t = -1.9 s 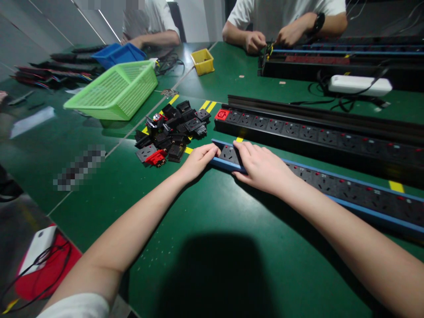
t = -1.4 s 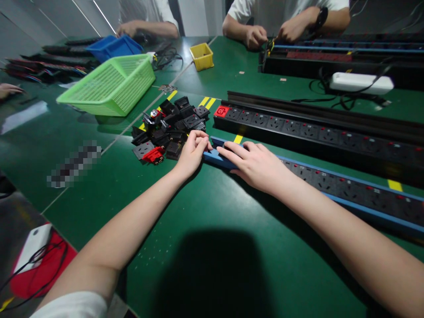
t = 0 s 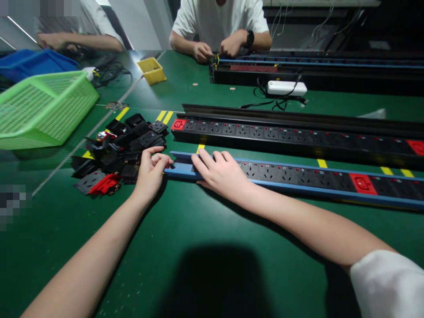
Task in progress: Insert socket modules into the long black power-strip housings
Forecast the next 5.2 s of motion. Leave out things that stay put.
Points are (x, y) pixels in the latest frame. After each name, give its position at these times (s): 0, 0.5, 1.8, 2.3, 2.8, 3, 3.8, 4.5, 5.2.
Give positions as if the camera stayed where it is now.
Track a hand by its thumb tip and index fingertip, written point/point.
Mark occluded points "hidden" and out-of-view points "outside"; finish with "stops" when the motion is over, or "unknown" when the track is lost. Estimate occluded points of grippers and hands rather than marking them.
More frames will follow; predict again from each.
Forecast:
dark gray socket module: (150, 140) (150, 140) (152, 146) (153, 146) (156, 148) (157, 150) (162, 155) stops
left hand: (170, 157)/(163, 150) (169, 157)/(163, 150) (157, 155)/(150, 141) (160, 155)/(157, 144) (162, 156)/(154, 147) (163, 157)/(156, 148) (165, 156)/(163, 147) (167, 155)/(169, 145) (156, 148)/(164, 145)
right hand: (199, 177)/(196, 156) (201, 181)/(206, 154) stops

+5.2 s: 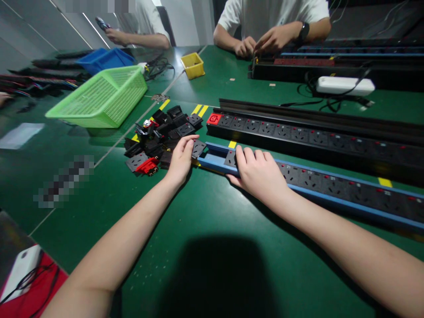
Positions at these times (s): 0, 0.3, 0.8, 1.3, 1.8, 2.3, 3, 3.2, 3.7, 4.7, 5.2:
dark gray socket module: (198, 149) (198, 148) (199, 149) (199, 149) (200, 148) (205, 150) (211, 152) (219, 155) (221, 155) (225, 157) (226, 156)
left hand: (193, 139)/(199, 138) (194, 141)/(197, 136) (193, 141)/(199, 137) (195, 143)/(198, 134) (196, 142)/(200, 137) (202, 147)/(203, 138) (210, 151)/(201, 153) (212, 151)/(208, 155) (216, 161)/(216, 149) (218, 169)/(213, 150) (208, 153)/(209, 153)
right hand: (231, 173)/(240, 149) (230, 172)/(238, 151) (230, 172)/(240, 154) (230, 171)/(237, 152) (230, 172)/(237, 152) (230, 172)/(238, 153) (230, 172)/(238, 154) (230, 173)/(239, 153) (230, 172)/(239, 155) (230, 172)/(239, 155) (230, 172)/(215, 154)

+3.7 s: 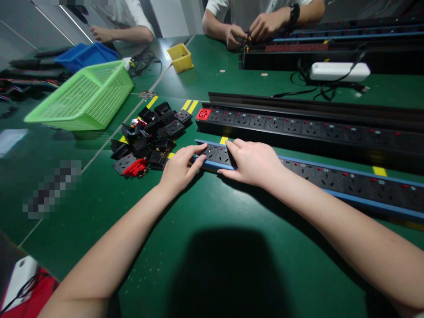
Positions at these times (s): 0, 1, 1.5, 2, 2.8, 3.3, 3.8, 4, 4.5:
dark gray socket module: (166, 146) (166, 146) (166, 146) (166, 146) (166, 146) (169, 147) (173, 149) (174, 150) (174, 144)
left hand: (205, 158)/(206, 146) (209, 167)/(203, 147) (197, 151)/(199, 151) (195, 147)/(198, 151) (193, 147)/(195, 146) (190, 149)/(191, 145) (190, 148)/(194, 150) (187, 146)/(189, 143) (182, 146)/(175, 135)
right hand: (221, 170)/(230, 151) (221, 169)/(230, 151) (221, 170)/(204, 152) (221, 169)/(209, 155) (221, 169)/(215, 160) stops

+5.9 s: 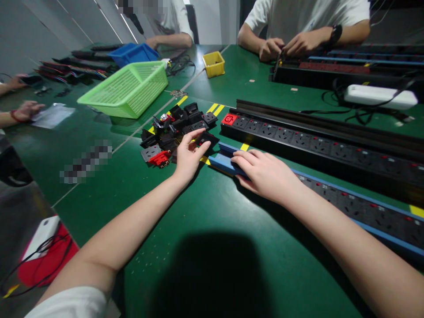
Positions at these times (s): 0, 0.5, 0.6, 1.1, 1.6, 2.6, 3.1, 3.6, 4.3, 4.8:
dark gray socket module: (207, 141) (204, 144) (204, 144) (209, 148) (210, 147) (212, 150) (214, 150) (217, 150) (221, 153) (220, 152)
left hand: (210, 143)/(203, 133) (199, 136)/(201, 131) (196, 136)/(203, 132) (201, 137)/(210, 138) (205, 139)/(210, 137) (209, 142)/(212, 139) (211, 143)/(216, 139) (214, 148)/(215, 136) (217, 152)/(222, 138) (223, 152)/(209, 154)
right hand: (238, 175)/(234, 164) (238, 175)/(234, 164) (238, 175)/(234, 164) (238, 175)/(234, 165) (239, 175)/(234, 164) (240, 175)/(242, 144) stops

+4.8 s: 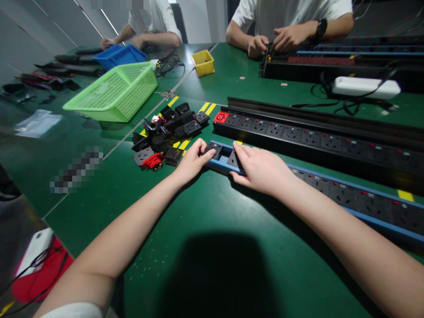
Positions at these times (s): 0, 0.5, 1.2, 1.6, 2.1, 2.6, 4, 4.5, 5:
dark gray socket module: (213, 151) (223, 154) (225, 154) (230, 156) (232, 159) hidden hidden hidden hidden
dark gray socket module: (173, 156) (173, 156) (173, 156) (173, 156) (173, 156) (173, 156) (173, 157) (175, 155) (188, 149)
left hand: (216, 150)/(202, 153) (216, 151)/(215, 145) (216, 154)/(218, 150) (217, 154)/(208, 153) (202, 143)/(198, 142) (207, 146)/(204, 145) (203, 148)/(206, 149) (203, 148)/(205, 148) (196, 150)/(189, 137)
right hand: (235, 171)/(235, 144) (235, 172)/(235, 143) (234, 172)/(236, 143) (233, 172)/(235, 144) (233, 173)/(220, 157) (234, 172)/(232, 161) (233, 172)/(235, 165) stops

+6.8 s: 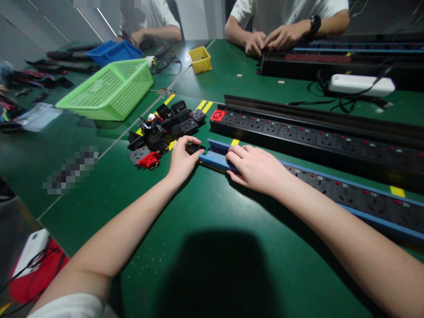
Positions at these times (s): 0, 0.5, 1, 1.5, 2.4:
left hand: (202, 151)/(199, 145) (198, 142)/(197, 139) (188, 141)/(186, 138) (197, 152)/(191, 139) (206, 150)/(199, 137)

